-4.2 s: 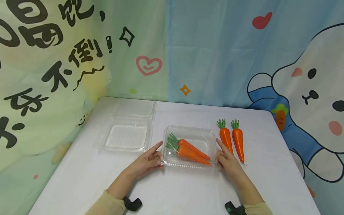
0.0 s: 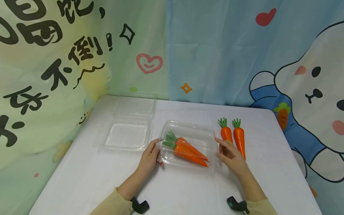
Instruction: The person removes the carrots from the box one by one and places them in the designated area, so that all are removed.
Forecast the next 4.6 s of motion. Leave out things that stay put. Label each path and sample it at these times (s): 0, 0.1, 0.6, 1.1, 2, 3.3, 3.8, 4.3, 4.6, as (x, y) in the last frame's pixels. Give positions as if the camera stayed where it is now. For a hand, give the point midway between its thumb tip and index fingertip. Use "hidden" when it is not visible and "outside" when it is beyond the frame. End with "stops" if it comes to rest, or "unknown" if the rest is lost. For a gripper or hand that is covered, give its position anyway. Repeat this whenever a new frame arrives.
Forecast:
clear plastic clamshell box: (189, 145) (189, 144) (191, 140) (191, 135) stops
right hand: (219, 146) (220, 144) (224, 125) (225, 119) (215, 114) (206, 117) (191, 136) (188, 143) (186, 145)

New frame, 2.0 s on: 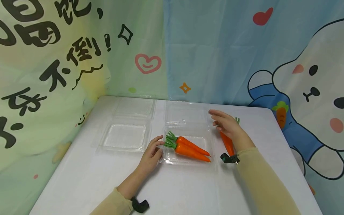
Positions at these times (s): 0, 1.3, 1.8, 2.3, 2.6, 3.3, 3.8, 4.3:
right hand: (214, 113) (204, 117) (190, 136) (187, 142) (185, 144) stops

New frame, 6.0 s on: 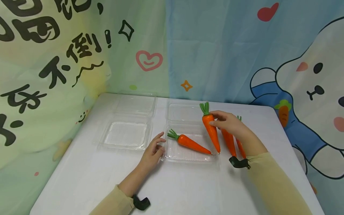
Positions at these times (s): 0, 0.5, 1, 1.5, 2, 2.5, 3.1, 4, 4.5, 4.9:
orange toy carrot with green leaves: (211, 127) (229, 131) (245, 133) (252, 137) (251, 139) stops
right hand: (212, 117) (230, 118) (247, 121) (255, 127) (253, 129) (251, 128) (253, 128) (226, 117) (207, 122) (197, 129)

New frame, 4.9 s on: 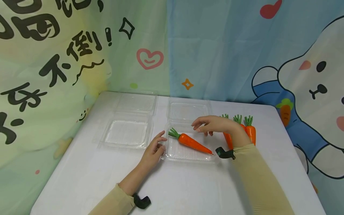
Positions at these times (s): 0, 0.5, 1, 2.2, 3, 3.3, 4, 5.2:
orange toy carrot with green leaves: (190, 142) (190, 142) (190, 143) (190, 142) (191, 134) (196, 128) (227, 127) (261, 136)
right hand: (198, 128) (190, 135) (187, 137) (188, 136) (190, 128) (196, 122) (227, 117) (263, 127)

